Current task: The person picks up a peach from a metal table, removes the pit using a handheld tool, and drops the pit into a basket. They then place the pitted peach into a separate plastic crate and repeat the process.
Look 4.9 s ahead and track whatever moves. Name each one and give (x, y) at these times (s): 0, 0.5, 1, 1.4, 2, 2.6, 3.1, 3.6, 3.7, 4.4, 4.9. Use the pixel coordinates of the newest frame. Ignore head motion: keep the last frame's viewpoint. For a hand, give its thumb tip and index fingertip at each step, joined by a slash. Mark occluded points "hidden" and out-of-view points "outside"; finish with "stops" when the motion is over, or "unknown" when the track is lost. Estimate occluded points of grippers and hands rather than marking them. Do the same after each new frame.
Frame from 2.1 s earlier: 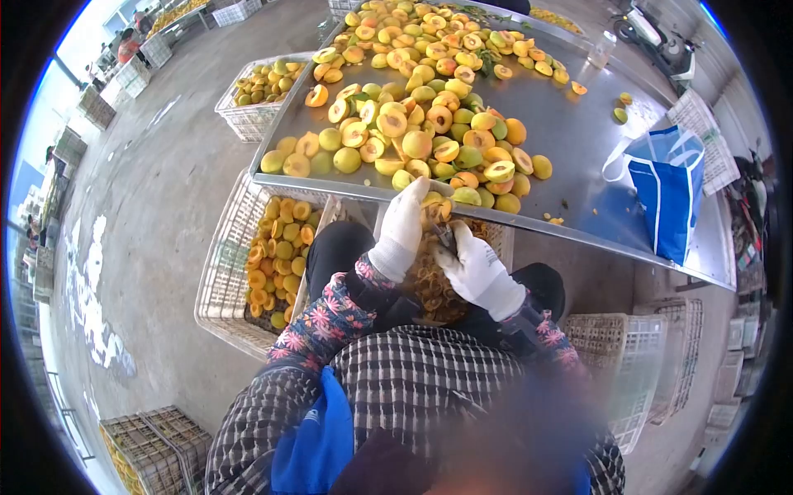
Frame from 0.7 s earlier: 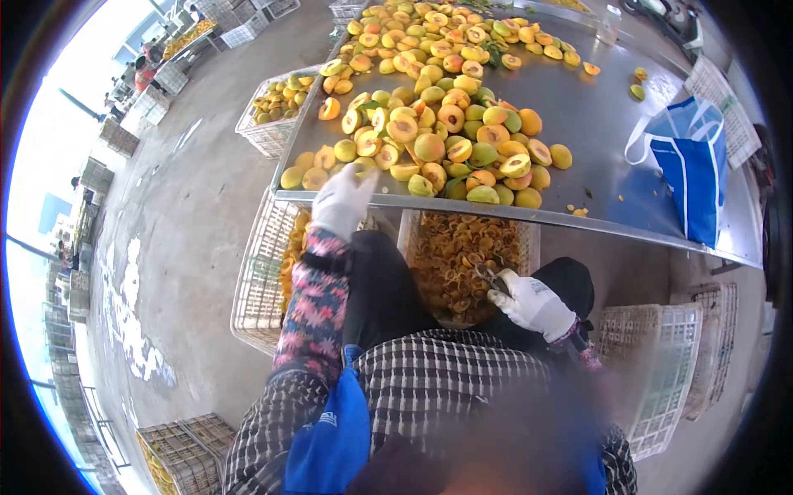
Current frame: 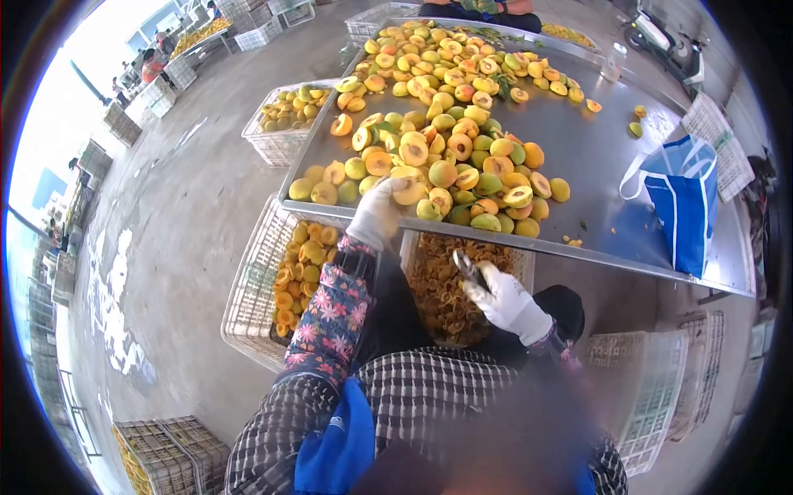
metal pitting tool: (467, 266) (457, 232) (455, 259) (455, 267) (461, 262) (459, 264) (485, 300) (488, 282) (484, 267) (475, 230) (490, 222)
yellow peach half: (408, 188) (423, 216) (439, 239) (442, 246) (447, 240) (453, 248) hidden hidden hidden hidden hidden
yellow-green peach half: (429, 209) (429, 209) (429, 209) (429, 209) (429, 209) (429, 209) (429, 209) (422, 189) (428, 199) (458, 217) (460, 241)
left hand: (398, 178)/(404, 172) (398, 185)/(417, 186) (411, 199)/(435, 210) (430, 202)/(449, 225) (419, 197)/(460, 223) (432, 200)/(464, 230) (362, 197)/(353, 192) (426, 190)/(424, 171) (418, 188)/(428, 164) (444, 217)/(457, 182) (444, 229)/(460, 212)
right hand: (470, 286)/(476, 274) (452, 254)/(458, 231) (456, 273)/(463, 248) (457, 281)/(464, 264) (458, 274)/(459, 258) (463, 273)/(451, 291) (484, 317)/(489, 300) (490, 301)/(495, 282) (484, 286)/(490, 268) (469, 248)/(481, 230) (480, 242)/(487, 231)

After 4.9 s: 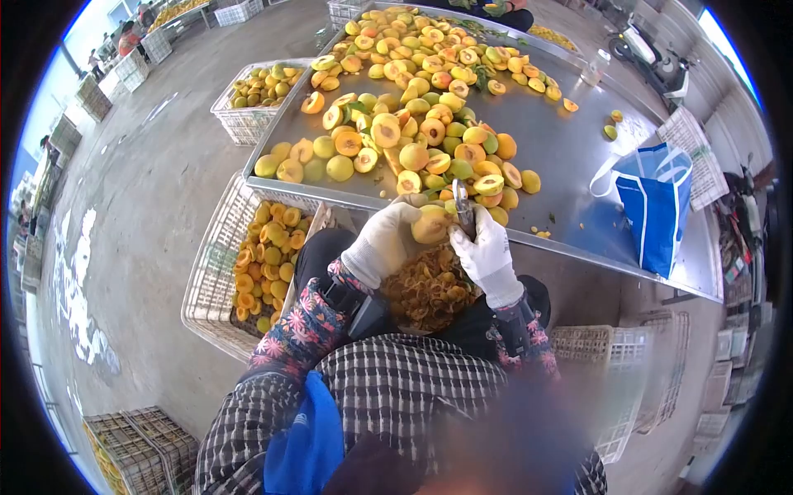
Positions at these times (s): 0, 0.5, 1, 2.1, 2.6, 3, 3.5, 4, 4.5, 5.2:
metal pitting tool: (462, 207) (455, 217) (438, 227) (420, 255) (419, 250) (418, 247) (429, 250) (433, 248) (439, 259) (438, 257)
yellow-green peach half: (431, 224) (428, 225) (421, 212) (413, 224) (414, 223) (415, 225) (430, 228) (431, 226) (438, 241) (437, 234)
left hand: (416, 211)/(433, 194) (422, 190)/(443, 193) (405, 183)/(425, 181) (403, 198)/(415, 202) (391, 194)/(412, 202) (405, 197)/(422, 208) (429, 198)/(438, 213) (416, 188)/(435, 208) (435, 202)/(445, 230) (426, 196)/(441, 215)
right hand: (452, 227)/(459, 216) (450, 220)/(456, 213) (435, 245)/(448, 221) (416, 262)/(428, 239) (410, 259)/(419, 246) (410, 262)/(409, 243) (422, 263)/(430, 252) (426, 257)/(416, 260) (436, 265)/(424, 274) (434, 272)/(436, 268)

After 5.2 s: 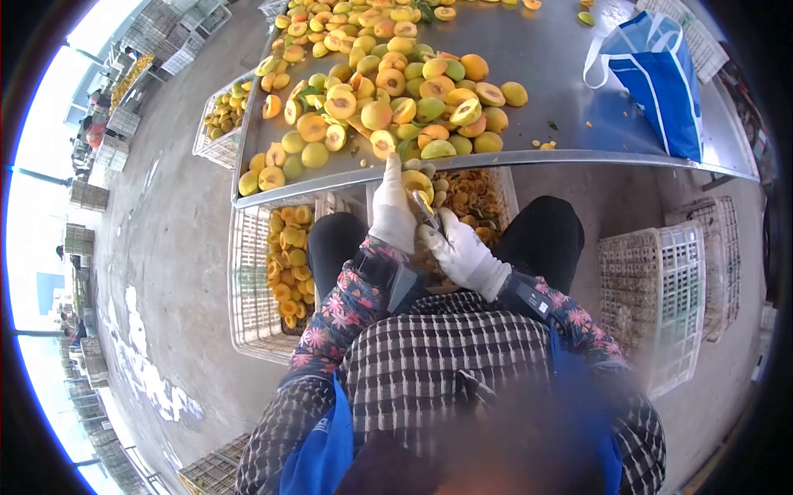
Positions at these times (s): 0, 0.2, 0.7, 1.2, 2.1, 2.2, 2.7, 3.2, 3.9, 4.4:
metal pitting tool: (426, 210) (432, 210) (471, 230) (449, 214) (392, 173) (393, 180) (404, 197) (432, 211) (446, 231) (405, 161)
yellow peach half: (383, 144) (383, 144) (383, 144) (384, 146) (378, 154) (382, 160) (390, 173) (410, 180) hidden hidden
orange-yellow peach half: (341, 103) (341, 103) (341, 103) (341, 103) (341, 103) (341, 103) (341, 103) (341, 103) (343, 109) (371, 146)
left hand: (390, 152)/(417, 165) (378, 146)/(407, 159) (346, 152)/(337, 141) (390, 150)/(369, 137) (340, 134)/(368, 129) (347, 137)/(374, 135) (361, 132)/(402, 157) (390, 140)/(418, 159) (357, 139)/(359, 120) (331, 126)/(368, 116)
right hand: (423, 229)/(431, 222) (430, 230)/(432, 223) (476, 243)/(467, 214) (454, 230)/(456, 205) (392, 193)/(403, 170) (395, 199)/(405, 173) (404, 211)/(408, 190) (442, 219)/(435, 241) (454, 250)/(457, 230) (410, 188)/(414, 160)

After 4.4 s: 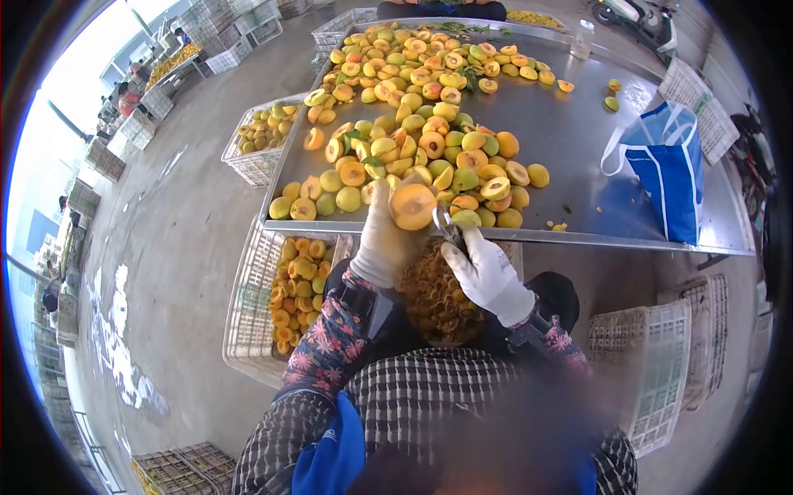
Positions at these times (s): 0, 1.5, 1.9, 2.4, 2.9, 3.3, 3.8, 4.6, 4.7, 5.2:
metal pitting tool: (447, 228) (448, 265) (457, 275) (475, 296) (466, 278) (438, 228) (437, 225) (438, 253) (440, 253) (441, 262)
orange-yellow peach half: (413, 205) (444, 238) (453, 243) hidden hidden hidden hidden hidden hidden hidden
yellow peach half: (418, 185) (418, 185) (418, 185) (418, 185) (407, 190) (409, 221) (393, 231) (425, 246) (432, 247) (439, 256)
left hand: (388, 182)/(418, 180) (439, 211)/(452, 216) (446, 208)/(464, 221) (379, 206)/(370, 186) (416, 186)/(419, 179) (386, 190)/(423, 189) (406, 209)/(412, 183) (387, 205)/(430, 215) (393, 203)/(434, 222) (399, 202)/(433, 232)
right hand: (448, 252)/(453, 228) (442, 272)/(445, 266) (463, 264)/(449, 287) (478, 313)/(480, 287) (470, 296)/(473, 279) (440, 251)/(447, 227) (435, 248)/(443, 242) (443, 271)/(446, 242) (446, 271)/(449, 244) (445, 279)/(448, 260)

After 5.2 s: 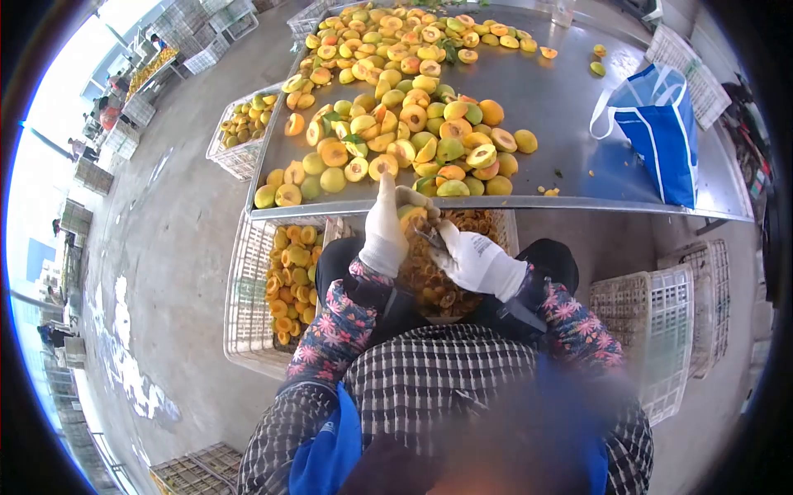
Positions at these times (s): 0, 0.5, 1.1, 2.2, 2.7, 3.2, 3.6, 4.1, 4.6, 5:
metal pitting tool: (429, 234) (428, 239) (434, 232) (461, 265) (425, 195) (430, 222) (433, 214) (422, 228) (427, 222) (422, 230)
yellow peach half: (413, 220) (418, 222) (432, 219) hidden hidden hidden hidden hidden hidden hidden
orange-yellow peach half: (383, 167) (383, 167) (383, 167) (394, 163) (410, 183) (417, 194) (413, 197) (404, 211) (407, 206) (413, 217)
left hand: (379, 175)/(417, 203) (383, 171)/(420, 205) (409, 168)/(433, 200) (401, 170)/(387, 156) (374, 154)/(411, 154) (390, 170)/(415, 175) (382, 180)/(410, 172) (365, 179)/(404, 189) (369, 170)/(418, 185) (393, 177)/(418, 200)
right hand: (434, 251)/(436, 231) (431, 254)/(429, 229) (433, 245)/(422, 248) (462, 279)/(462, 253) (434, 215)/(443, 193) (434, 235)/(440, 207) (434, 234)/(437, 214) (419, 247)/(424, 231) (428, 232)/(432, 218) (424, 238)/(420, 257)

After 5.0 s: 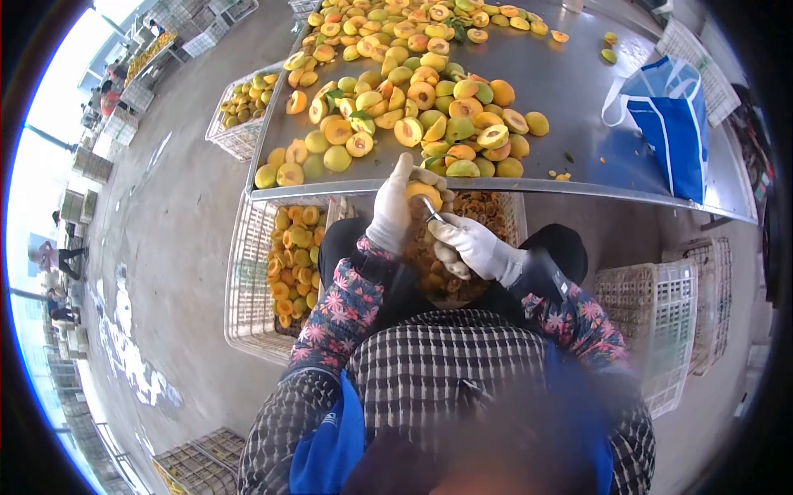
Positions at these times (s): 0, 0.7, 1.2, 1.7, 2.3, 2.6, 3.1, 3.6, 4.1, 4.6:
metal pitting tool: (432, 212) (472, 256) (465, 253) (426, 178) (422, 210) (423, 212) (455, 223) (473, 258) (470, 247) (431, 173)
yellow peach half: (359, 145) (359, 145) (365, 137) (398, 163) (405, 187) (409, 190) (444, 207) hidden hidden hidden
yellow peach half: (408, 131) (408, 131) (408, 131) (408, 131) (408, 131) (408, 131) (408, 131) (408, 131) (407, 135) (413, 161)
left hand: (402, 155)/(428, 179) (322, 179)/(308, 173) (374, 147)/(356, 131) (372, 133)/(402, 133) (370, 144)/(408, 165) (373, 146)/(414, 173) (440, 166)/(453, 191) (389, 143)/(387, 117) (411, 146)/(399, 124) (379, 129)/(412, 129)
right hand: (434, 220)/(430, 240) (478, 273)/(474, 248) (474, 272)/(466, 242) (430, 201)/(436, 176) (426, 230)/(431, 197) (422, 234)/(419, 213) (467, 227)/(458, 248) (476, 271)/(466, 240) (477, 262)/(473, 236) (436, 194)/(444, 172)

